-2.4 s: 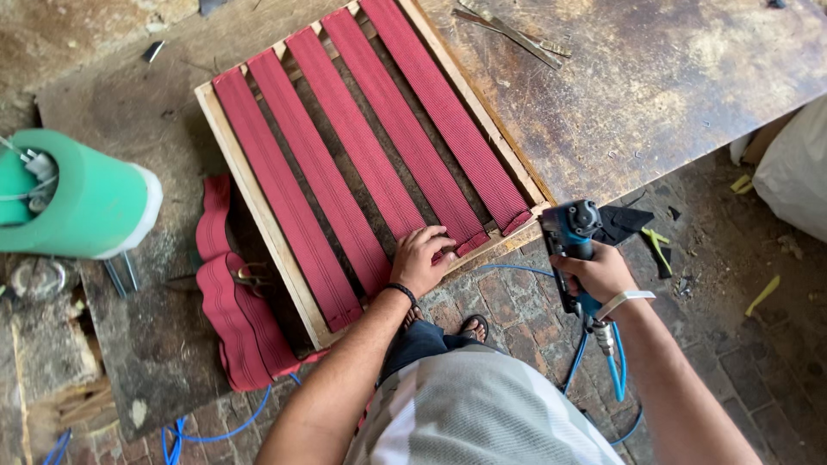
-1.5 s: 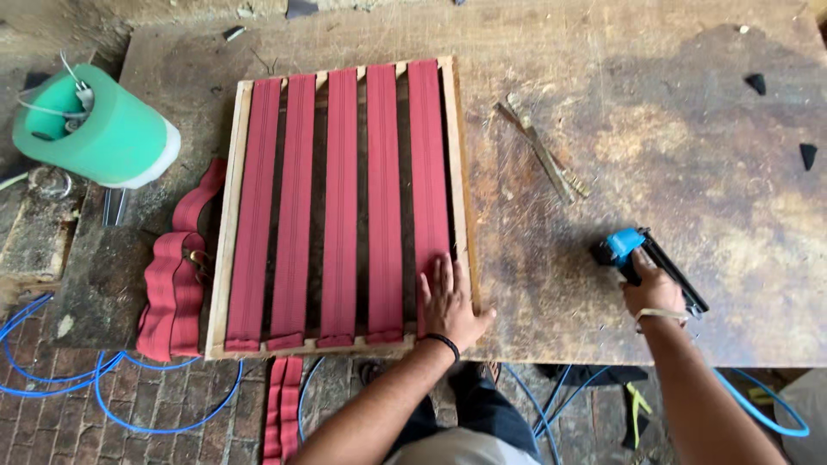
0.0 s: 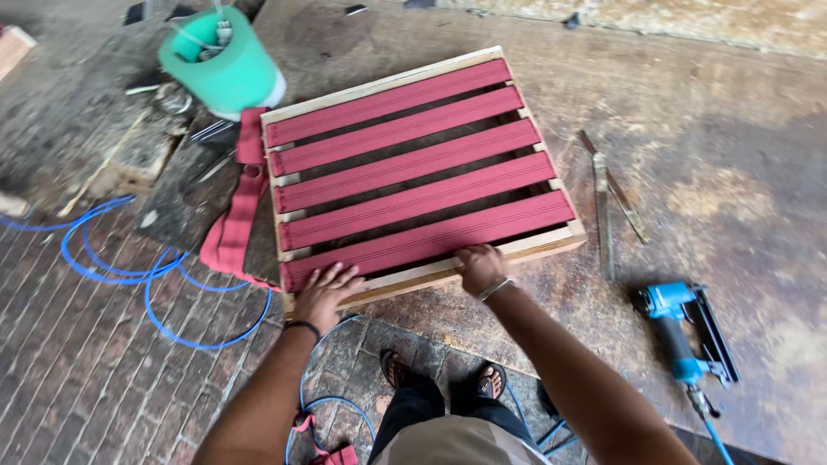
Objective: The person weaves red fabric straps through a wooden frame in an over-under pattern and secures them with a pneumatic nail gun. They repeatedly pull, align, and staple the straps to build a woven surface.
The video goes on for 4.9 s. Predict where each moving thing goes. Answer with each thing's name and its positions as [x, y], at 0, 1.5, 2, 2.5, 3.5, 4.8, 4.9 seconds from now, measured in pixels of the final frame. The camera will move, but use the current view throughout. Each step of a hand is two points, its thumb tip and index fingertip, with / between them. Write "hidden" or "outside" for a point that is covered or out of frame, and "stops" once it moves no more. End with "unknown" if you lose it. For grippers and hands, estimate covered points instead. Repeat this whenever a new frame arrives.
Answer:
wooden frame with red webbing: [413, 178] [403, 192] [403, 192] [403, 192] [430, 207] [445, 216] [445, 215]
red fabric strap: [233, 232] [236, 187] [234, 192] [242, 173] [543, 344] [524, 392] [521, 385]
left hand: [332, 310]/[361, 278] [255, 185]/[250, 171] [274, 188]/[275, 190] [265, 226]/[289, 217] [457, 347]/[459, 318] [538, 317]/[519, 315] [538, 318]/[526, 313]
right hand: [453, 268]/[456, 262] [264, 230]/[274, 216] [278, 194]/[292, 197] [318, 148]/[323, 140] [558, 346]/[556, 329] [530, 394]/[528, 386] [522, 393]/[523, 384]

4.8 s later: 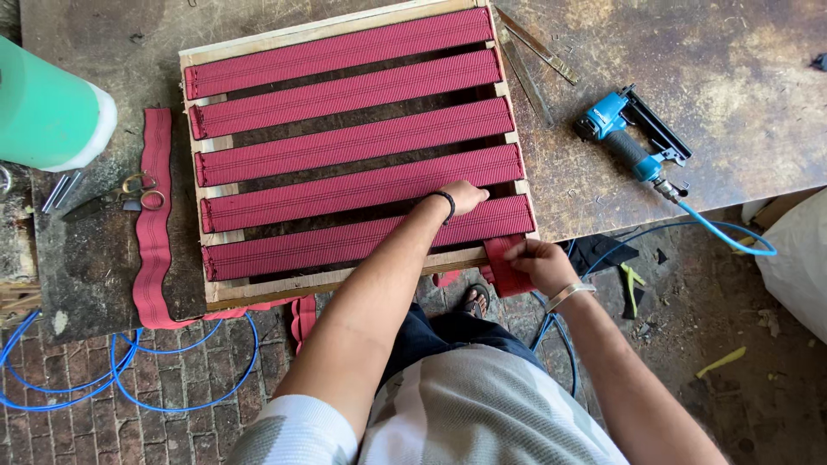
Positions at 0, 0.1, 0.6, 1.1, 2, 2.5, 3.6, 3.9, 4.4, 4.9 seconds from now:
red fabric strap: [507, 265] [502, 260] [481, 184] [474, 189] [458, 163] [464, 177] [459, 156] [459, 153] [463, 157] [463, 160]
left hand: [488, 196]/[472, 204] [488, 196]/[477, 199] [465, 165]/[465, 159] [448, 124]/[452, 126] [441, 40]/[446, 41] [442, 41]/[432, 58] outside/[416, 18] [432, 6]/[419, 5] [432, 8]/[428, 9] [443, 23]/[437, 20]
right hand: [513, 263]/[508, 258] [507, 266]/[504, 259] [487, 229]/[493, 196] [441, 202]/[461, 152] [416, 98]/[439, 47] [424, 97]/[445, 61] [452, 62]/[460, 35] [456, 15]/outside [451, 15]/[458, 9] [453, 18]/[458, 7]

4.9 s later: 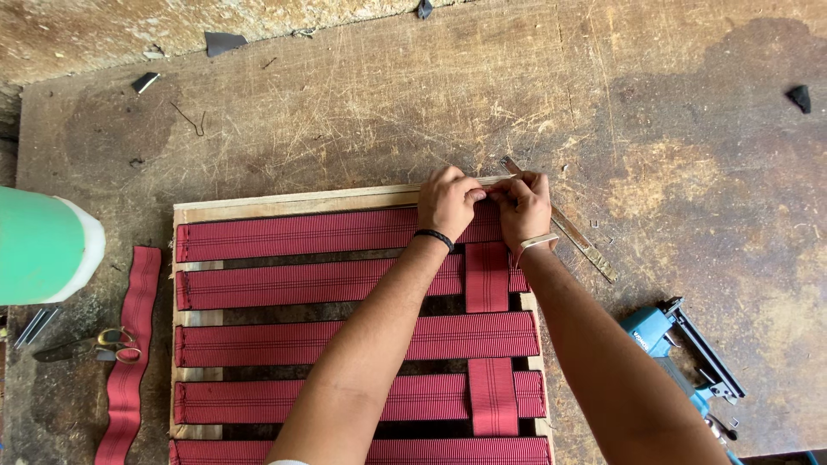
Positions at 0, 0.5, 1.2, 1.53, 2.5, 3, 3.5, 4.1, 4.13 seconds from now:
blue pneumatic nail gun: [681, 354] [681, 354] [650, 338] [531, 210] [515, 207] [494, 215] [524, 220] [499, 226] [500, 223]
red fabric strap: [491, 375] [492, 379] [501, 380] [504, 377] [509, 375] [508, 386] stops
left hand: [482, 194]/[475, 191] [469, 188]/[476, 187] [476, 182]/[475, 181] [474, 183]/[476, 185] [464, 185]/[459, 170] [429, 213]/[402, 178] stops
right hand: [495, 195]/[501, 186] [591, 272]/[602, 260] [624, 354]/[636, 344] [515, 230]/[525, 228] [500, 226]/[506, 225] [480, 231]/[490, 234] [505, 235]/[514, 236] [488, 240]/[494, 237] [489, 238]/[496, 236]

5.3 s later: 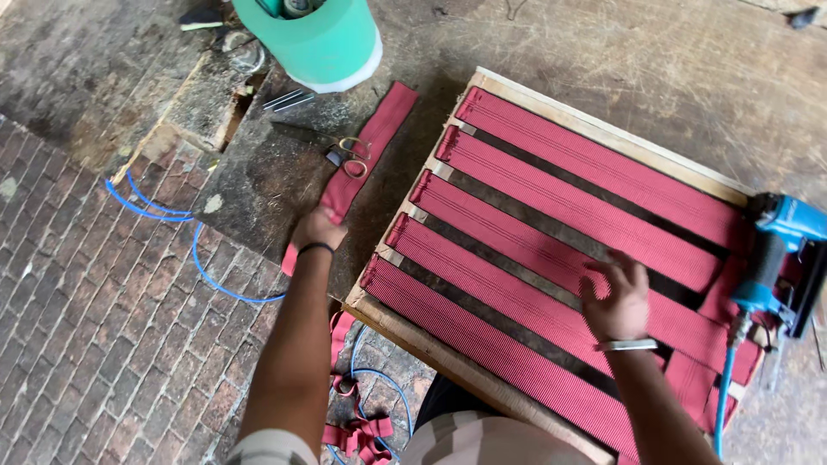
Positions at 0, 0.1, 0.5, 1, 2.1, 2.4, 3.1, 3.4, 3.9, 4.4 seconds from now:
red fabric strap: [339, 200] [342, 201] [343, 247] [595, 460] [586, 412] [571, 404] [595, 372] [598, 364] [584, 368] [651, 301]
left hand: [344, 231]/[325, 212] [345, 236]/[311, 210] [349, 261]/[318, 249] outside/[519, 429] [589, 346]/[596, 334] [610, 316]/[582, 315] [659, 280]/[656, 273] [667, 232]/[653, 223] [632, 226]/[622, 224] [709, 154]/[704, 160]
right hand: [584, 278]/[589, 263] [573, 290]/[573, 278] [545, 341]/[545, 332] [578, 417]/[573, 392] [597, 409]/[605, 389] [592, 382]/[599, 365] [610, 339]/[642, 318] [611, 287]/[653, 265] [612, 274]/[654, 262] [667, 286]/[703, 267]

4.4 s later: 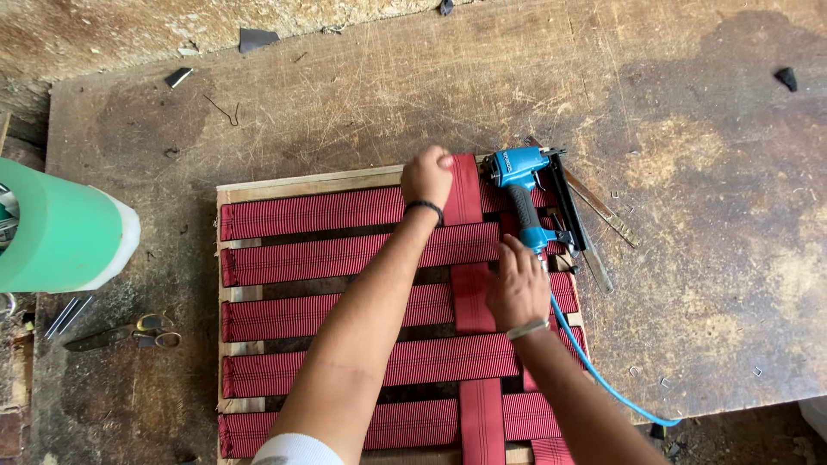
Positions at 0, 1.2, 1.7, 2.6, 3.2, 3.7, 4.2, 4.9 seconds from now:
blue pneumatic nail gun: [532, 196] [532, 196] [532, 196] [573, 179] [510, 178] [499, 176] [487, 178] [547, 189]
red fabric strap: [473, 304] [472, 286] [470, 291] [475, 298] [470, 294] [478, 293] stops
left hand: [446, 155]/[448, 160] [458, 156]/[459, 151] [457, 166]/[459, 160] [463, 163]/[462, 160] [465, 161]/[460, 158] [471, 175]/[415, 137] [468, 185]/[418, 135] [467, 198]/[425, 137]
right hand: [486, 276]/[498, 244] [474, 171]/[473, 146] [475, 158]/[474, 152] [544, 193]/[565, 185] [490, 184]/[494, 188] [477, 183]/[480, 185] [466, 188]/[472, 192] [524, 192]/[532, 197]

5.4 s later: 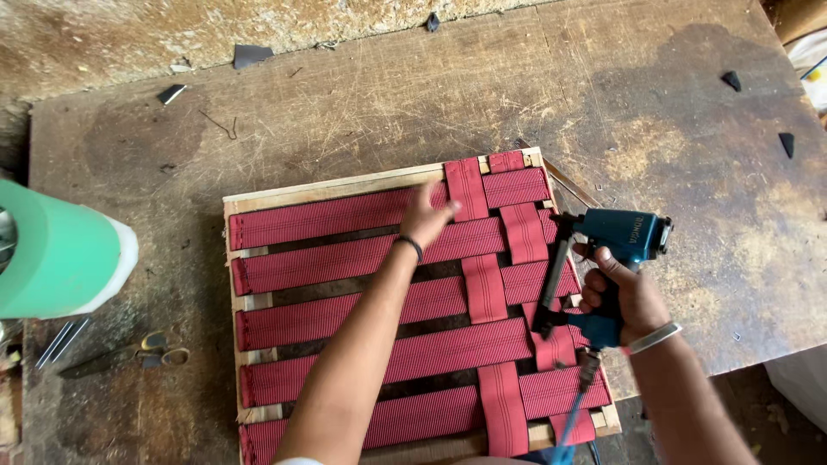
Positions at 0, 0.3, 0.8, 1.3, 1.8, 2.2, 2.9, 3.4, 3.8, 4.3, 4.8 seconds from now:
blue pneumatic nail gun: [607, 265] [542, 275] [410, 311] [227, 330] [249, 332] [262, 339] [485, 294] [497, 238] [497, 166] [537, 158] [588, 216]
strip of metal staples: hidden hidden hidden outside [87, 347] [115, 315] [393, 335] hidden hidden hidden hidden
left hand: [464, 199]/[445, 182] [510, 317]/[489, 261] [290, 379]/[281, 362] [41, 358]/[40, 354] [97, 361]/[87, 350] [142, 320]/[133, 316] [391, 326]/[407, 318] [444, 231]/[470, 253] [460, 292]/[429, 253] [459, 295]/[432, 252] [456, 302]/[431, 257]
right hand: [598, 254]/[580, 254] [539, 291]/[514, 263] [419, 313]/[385, 290] [233, 330]/[217, 313] [255, 328]/[246, 314] [278, 334]/[264, 314] [508, 295]/[488, 260] [503, 235]/[504, 248] [488, 174]/[489, 177] [526, 168]/[528, 161] [588, 282]/[596, 265]

